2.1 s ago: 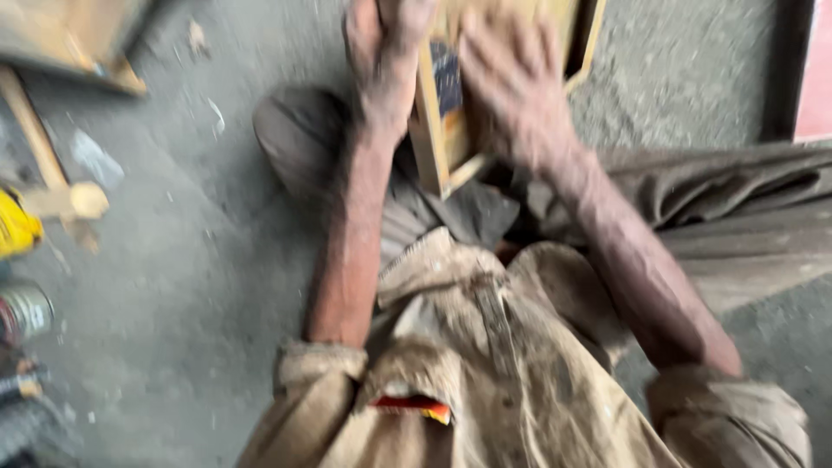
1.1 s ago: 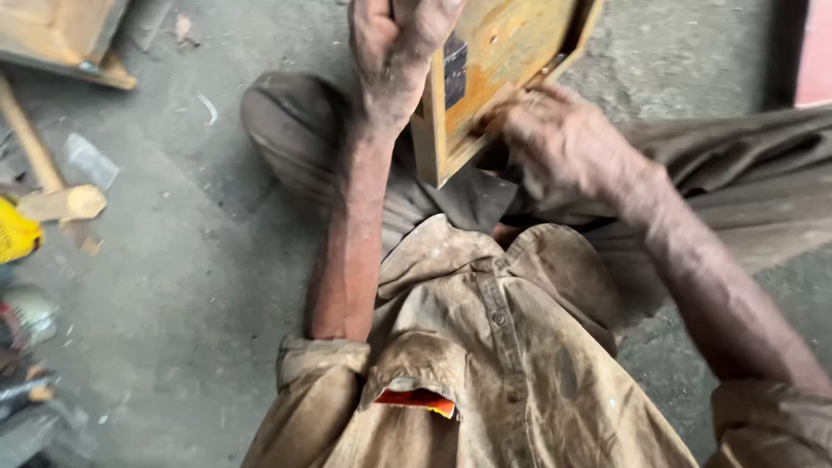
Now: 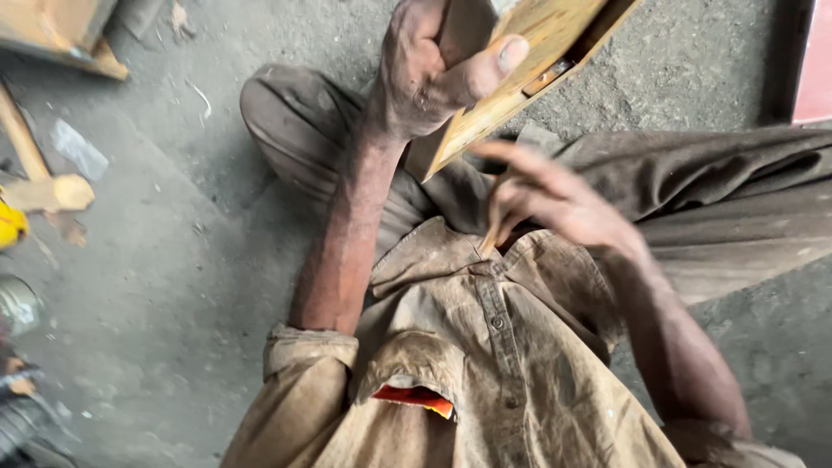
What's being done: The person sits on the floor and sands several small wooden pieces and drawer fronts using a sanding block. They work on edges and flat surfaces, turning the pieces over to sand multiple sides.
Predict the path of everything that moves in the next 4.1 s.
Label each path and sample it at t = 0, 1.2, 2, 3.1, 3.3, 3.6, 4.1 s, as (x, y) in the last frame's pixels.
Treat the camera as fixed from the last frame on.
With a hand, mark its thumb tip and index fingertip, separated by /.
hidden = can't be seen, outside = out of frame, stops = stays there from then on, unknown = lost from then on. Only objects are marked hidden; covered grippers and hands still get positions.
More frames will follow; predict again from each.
small pink-faced metal panel with rim: (520, 58) (589, 34) (611, 61) (646, 65) (683, 51) (695, 70) (637, 53)
brown sandpaper piece: (491, 234) (583, 176) (683, 76) (630, 45) (553, 151) (620, 56) outside
left hand: (510, 67)/outside (528, 124)/(557, 4) (514, 148)/(541, 36) (560, 158)/(581, 51) (599, 159)/(623, 37) (616, 168)/(637, 58) (626, 90)/outside
right hand: (507, 180)/(479, 146) (600, 88)/(533, 110) (718, 4)/outside outside (599, 101)/(579, 59) (655, 16)/outside (644, 59)/(643, 12)

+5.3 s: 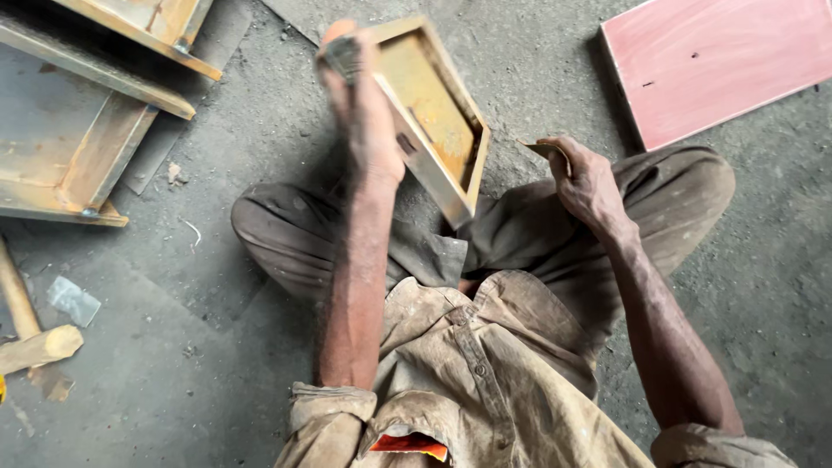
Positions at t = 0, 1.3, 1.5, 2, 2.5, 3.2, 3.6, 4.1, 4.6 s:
small pink-faced metal panel with rim: (422, 117) (413, 77) (434, 114) (428, 119) (430, 118) (436, 120) (436, 120) (436, 121) (427, 114)
brown sandpaper piece: (545, 152) (583, 119) (579, 119) (532, 114) hidden hidden hidden hidden hidden
left hand: (361, 48)/(337, 34) (333, 75)/(336, 73) (360, 119)/(367, 122) (338, 139)/(375, 120) (346, 144)/(377, 124) (352, 135)/(376, 126) (352, 143)/(381, 127) (352, 145)/(380, 127) (337, 137)/(364, 116)
right hand: (553, 148)/(542, 136) (594, 122)/(594, 97) (597, 122)/(602, 99) (530, 105)/(543, 74) (405, 201)/(409, 149) (365, 146)/(362, 97) (350, 138)/(344, 91) (398, 84)/(404, 39) (442, 30)/outside

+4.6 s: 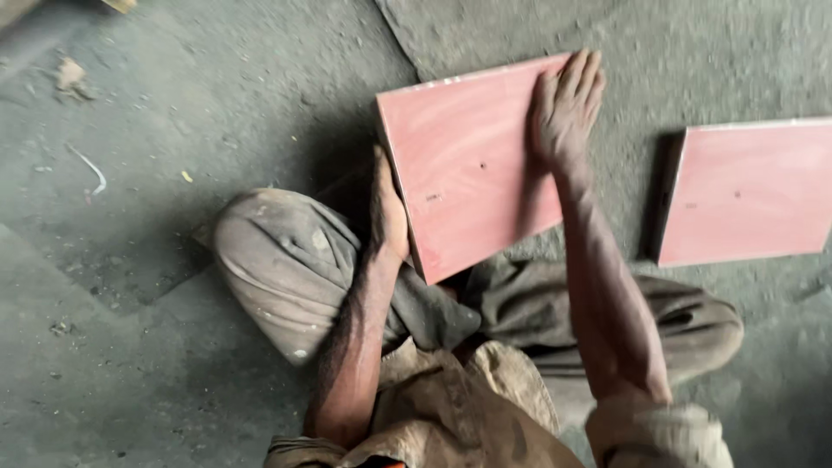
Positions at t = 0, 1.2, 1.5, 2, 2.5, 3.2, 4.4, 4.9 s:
small pink-faced metal panel with rim: (484, 164) (505, 144) (507, 141) (508, 148) (481, 169) (486, 164) (476, 165) (678, 208)
left hand: (365, 150)/(400, 123) (400, 136)/(410, 121) (412, 130)/(435, 117) (414, 140)/(432, 134) (376, 161)/(408, 141) (374, 157)/(407, 139) (383, 152)/(410, 129) (542, 224)/(546, 155)
right hand: (539, 67)/(582, 28) (475, 156)/(499, 114) (544, 101)/(580, 68) (494, 73)/(518, 37) (550, 174)/(585, 160) (428, 240)/(446, 196) (544, 206)/(565, 185) (659, 402)/(661, 379)

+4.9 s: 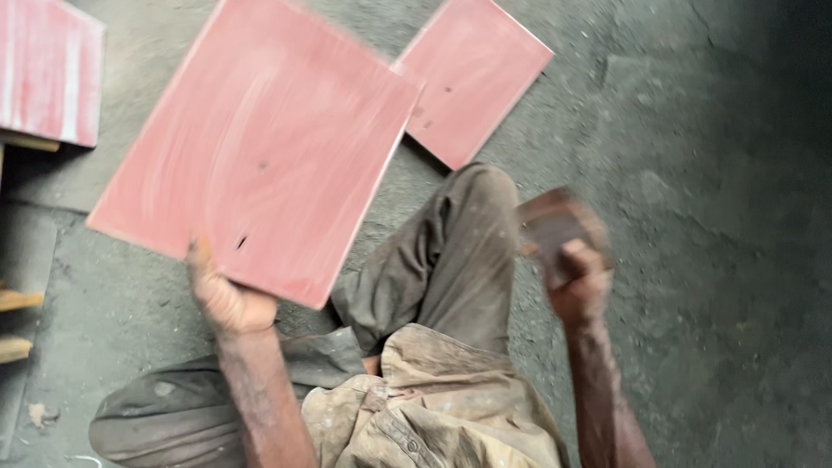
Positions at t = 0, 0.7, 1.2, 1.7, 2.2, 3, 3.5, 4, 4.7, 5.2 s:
small pink-faced metal panel with rim: (264, 156) (609, 144) (384, 422) stops
brown sandpaper piece: (562, 234) (661, 268) (664, 265) (482, 237) (292, 207) (287, 326) (254, 276) (260, 283) (271, 254) (195, 272)
deep metal drawer with pink front: (13, 348) (13, 348) (13, 348) (13, 348) (13, 348) (13, 348) (13, 348) outside outside (6, 318)
left hand: (198, 243)/(218, 199) (559, 175)/(542, 171) (583, 194)/(604, 148) outside unknown
right hand: (562, 241)/(553, 223) (679, 277)/(674, 270) (678, 269)/(679, 264) (493, 147)/(491, 130) (294, 215)/(291, 199) (282, 317)/(262, 305) (223, 280)/(229, 270) (230, 280)/(240, 270) (274, 245)/(258, 237) (202, 286)/(164, 223)

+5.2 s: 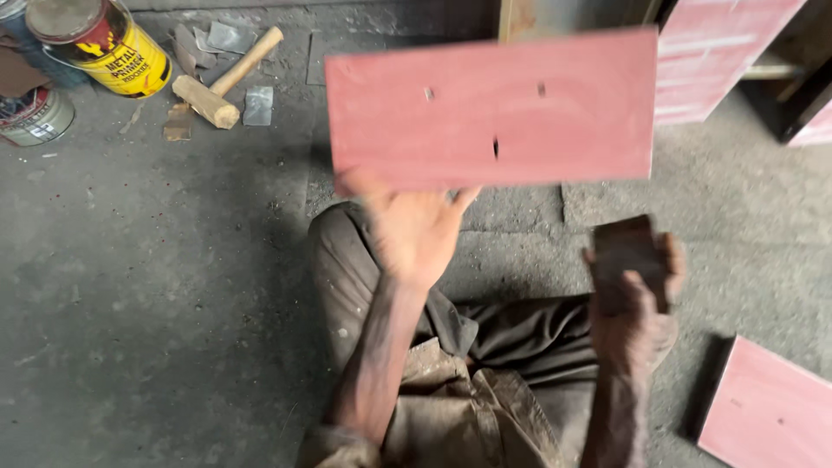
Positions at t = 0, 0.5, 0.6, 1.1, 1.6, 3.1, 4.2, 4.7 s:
brown sandpaper piece: (629, 264) (634, 126) hidden hidden hidden hidden hidden hidden
deep metal drawer with pink front: (491, 114) (549, 171) (573, 174) (614, 188) (595, 188) (562, 196) (589, 190) (519, 165)
left hand: (369, 182)/(420, 121) (347, 224)/(420, 181) (360, 218)/(431, 184) (370, 225)/(424, 190) (372, 236)/(438, 206) (332, 262)/(350, 194) (358, 234)/(423, 195) (324, 228)/(408, 201)
right hand: (630, 276)/(668, 239) (570, 172)/(651, 100) (524, 183)/(593, 105) (403, 212)/(423, 141) (395, 187)/(416, 119) (382, 230)/(391, 160) (532, 148)/(587, 81) (636, 197)/(710, 157)

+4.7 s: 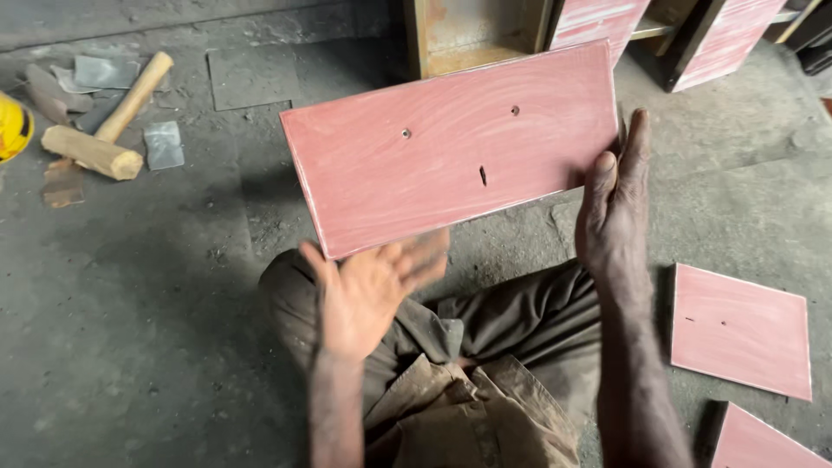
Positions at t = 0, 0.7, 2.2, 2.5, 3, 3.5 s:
brown sandpaper piece: hidden (609, 140) (205, 109) (177, 70) (194, 169) (299, 135)
deep metal drawer with pink front: (458, 149) (351, 97) (206, 132) (187, 128) (171, 120) (168, 117)
left hand: (308, 261)/(385, 211) (446, 171)/outside (256, 216)/(101, 28) (248, 210)/(76, 16) (245, 219)/(43, 32) (220, 209)/(26, 24)
right hand: (600, 160)/(649, 112) (633, 152)/(612, 88) (237, 205)/(197, 106) (218, 181)/(196, 88) (207, 218)/(180, 123) (280, 207)/(271, 116)

